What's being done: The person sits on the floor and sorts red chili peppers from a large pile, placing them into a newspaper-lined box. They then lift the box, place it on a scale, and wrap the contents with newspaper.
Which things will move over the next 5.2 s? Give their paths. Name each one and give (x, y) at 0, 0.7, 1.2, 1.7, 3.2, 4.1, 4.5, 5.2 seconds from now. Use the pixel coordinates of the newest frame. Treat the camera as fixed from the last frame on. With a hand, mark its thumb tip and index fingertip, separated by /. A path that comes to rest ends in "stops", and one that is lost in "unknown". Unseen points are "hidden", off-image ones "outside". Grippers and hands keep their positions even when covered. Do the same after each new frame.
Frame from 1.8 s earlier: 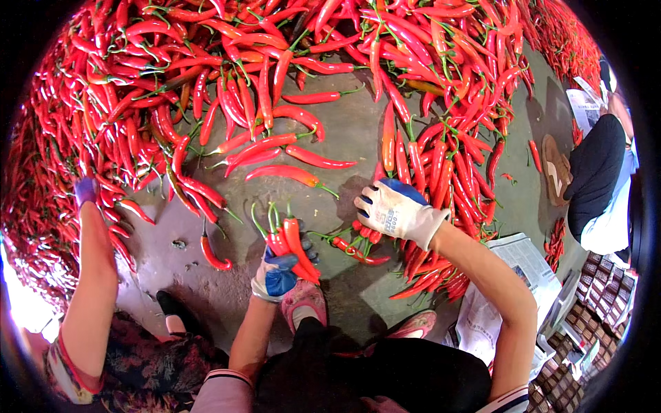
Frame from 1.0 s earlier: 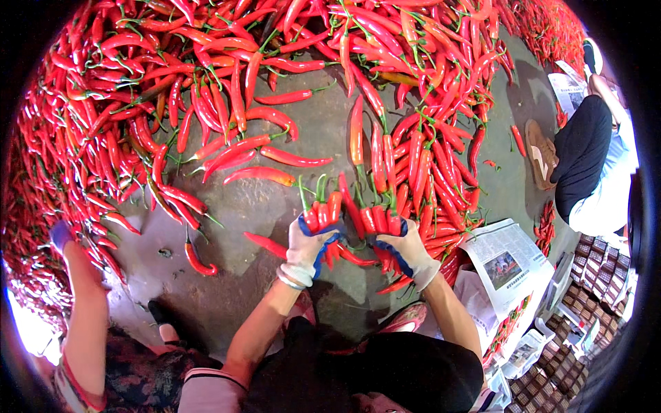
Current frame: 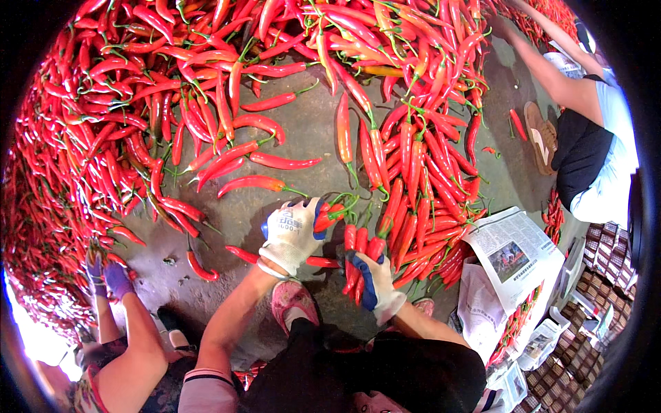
bunch of red chili peppers: (326, 217) (335, 250) (325, 234) (526, 314) (498, 325) (507, 297) (534, 312) hidden
bunch of red chili peppers: (362, 253) (374, 256) (348, 239) (511, 325) (496, 338) hidden hidden hidden
left hand: (325, 226)/(319, 205) (344, 258)/(348, 227) (320, 245)/(320, 215) (520, 321)/(530, 304) (494, 327)/(498, 327) (488, 334)/(510, 315) (504, 255)/(514, 244) (315, 166)/(328, 148)
right hand: (352, 253)/(350, 253) (348, 260)/(358, 234) (340, 251)/(361, 218) (503, 315)/(505, 301) (478, 354)/(489, 344) (523, 315)/(529, 302) (531, 324)/(542, 309) (404, 169)/(428, 153)

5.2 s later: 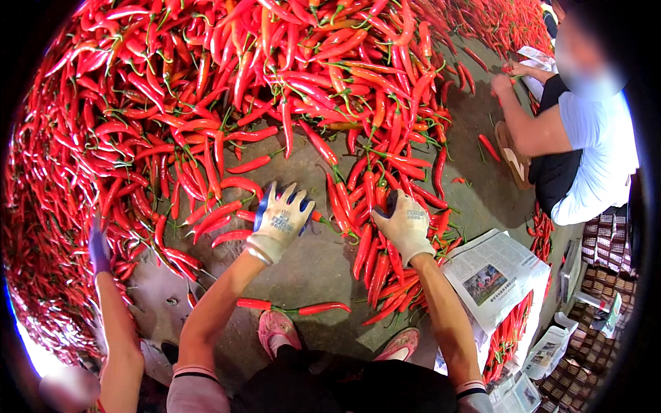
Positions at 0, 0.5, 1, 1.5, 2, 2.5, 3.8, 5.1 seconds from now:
bunch of red chili peppers: (308, 215) (309, 219) (329, 227) (326, 213) (334, 248) (357, 270) (334, 290) (512, 312)
bunch of red chili peppers: hidden (346, 197) (393, 189) (441, 225) (407, 267) (390, 272) (365, 290) (498, 329)
left hand: (297, 217)/(308, 201) (315, 232)/(308, 211) (321, 232)/(338, 211) (307, 221)/(324, 201) (349, 256)/(349, 246) (368, 286)/(366, 278) (341, 303)/(345, 285) (515, 328)/(525, 312)
right hand: (377, 213)/(399, 196) (342, 212)/(360, 192) (380, 199)/(399, 183) (448, 223)/(442, 213) (391, 281)/(407, 259) (383, 281)/(391, 269) (349, 297)/(349, 284) (502, 328)/(505, 314)

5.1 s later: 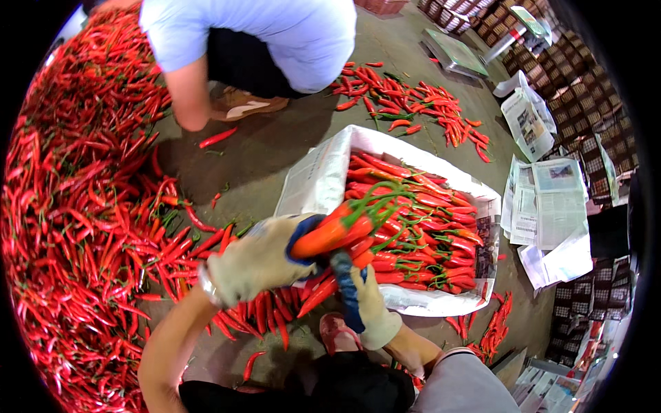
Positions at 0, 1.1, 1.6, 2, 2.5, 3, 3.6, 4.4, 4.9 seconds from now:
bunch of red chili peppers: (336, 235) (388, 177) (388, 174) (385, 181) (390, 183) (390, 183) (390, 183) hidden hidden
bunch of red chili peppers: (346, 263) (383, 213) (382, 202) (387, 212) (387, 212) hidden hidden hidden hidden
red chili pepper: hidden hidden hidden hidden (452, 217) (470, 218) hidden hidden hidden
left hand: (315, 274)/(327, 232) (374, 166)/(387, 147) (380, 158)/(389, 145) (398, 177)/(408, 164) (389, 186)/(402, 169) (402, 198)/(415, 174) (233, 208)/(233, 187) (239, 290)/(237, 275) (207, 283)/(199, 267)
right hand: (334, 267)/(332, 246) (397, 219)/(382, 212) (407, 222)/(407, 193) (400, 222)/(401, 197) (461, 233)/(464, 212) (481, 215)/(470, 214) (466, 203)/(470, 190) (242, 253)/(224, 243) (214, 229)/(211, 221)

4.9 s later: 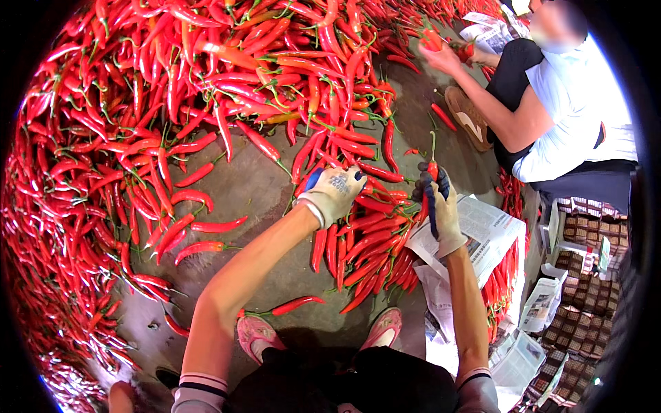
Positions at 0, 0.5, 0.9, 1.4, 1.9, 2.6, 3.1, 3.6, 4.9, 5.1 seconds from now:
bunch of red chili peppers: (353, 181) (361, 191) (357, 173) (351, 171) (299, 206) (282, 235) (277, 232) (278, 220) (286, 265) (289, 265)
bunch of red chili peppers: (430, 184) (431, 220) (424, 216) (405, 192) (376, 149) (360, 139) (346, 223) (338, 229) (315, 271) (320, 274)
left hand: (348, 201)/(356, 182) (360, 207)/(352, 187) (363, 191)/(352, 169) (355, 193)/(337, 170) (302, 205)/(310, 195) (287, 240)/(295, 219) (289, 247)/(285, 223) (295, 234)/(279, 212) (290, 273)/(290, 243) (294, 273)/(289, 243)
right hand: (426, 183)/(421, 172) (433, 200)/(428, 199) (422, 202)/(417, 198) (398, 182)/(395, 180) (371, 164)/(380, 144) (360, 150)/(368, 128) (334, 236)/(351, 214) (321, 233)/(330, 226) (294, 280)/(301, 245) (300, 283)/(303, 248)

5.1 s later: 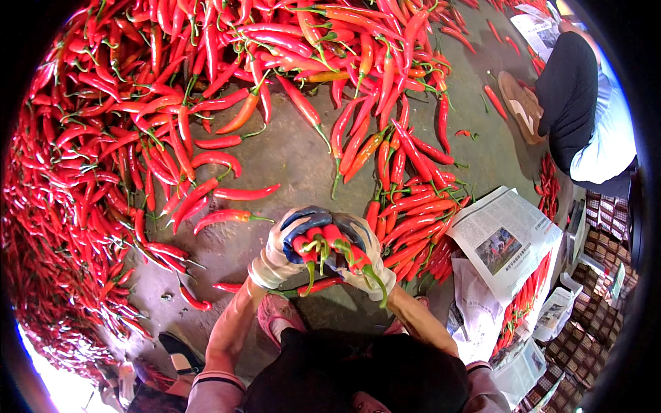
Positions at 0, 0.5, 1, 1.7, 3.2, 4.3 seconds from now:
bunch of red chili peppers: (320, 243) (328, 228) (368, 217) (500, 316) (502, 335) (525, 339)
bunch of red chili peppers: (353, 255) (347, 234) (395, 223) (517, 333) (510, 344) (514, 344)
left hand: (325, 252)/(323, 218) (328, 243)/(324, 208) (355, 252)/(359, 240) (486, 342)/(486, 320) (494, 359)/(489, 361) (498, 363)/(495, 360)
right hand: (329, 262)/(337, 224) (327, 247)/(340, 212) (379, 243)/(378, 228) (508, 345)/(510, 321) (498, 355)/(510, 346) (536, 342)/(542, 334)

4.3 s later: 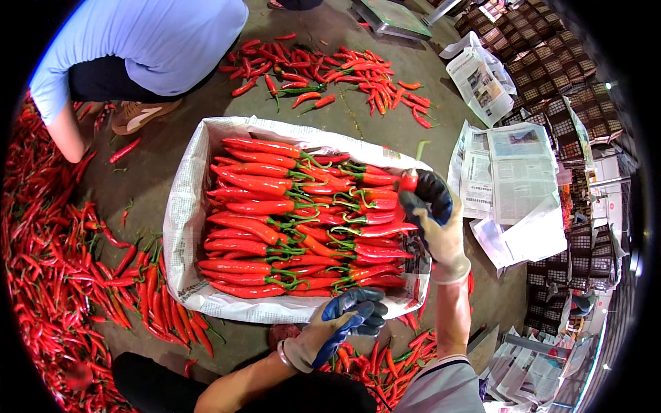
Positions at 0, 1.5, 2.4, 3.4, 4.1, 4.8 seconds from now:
bunch of red chili peppers: hidden hidden (142, 271) (123, 250) (97, 295) (120, 350)
bunch of red chili peppers: hidden hidden (161, 290) (167, 269) (153, 287) (135, 271)
left hand: (362, 308)/(375, 294) (134, 297)/(128, 278) (148, 286)/(143, 269) (128, 265)/(125, 259) (101, 303)/(100, 288) (120, 355)/(116, 335)
right hand: (408, 202)/(407, 179) (162, 301)/(153, 286) (164, 308)/(173, 290) (164, 284)/(173, 268) (155, 296)/(147, 283) (138, 276)/(131, 265)

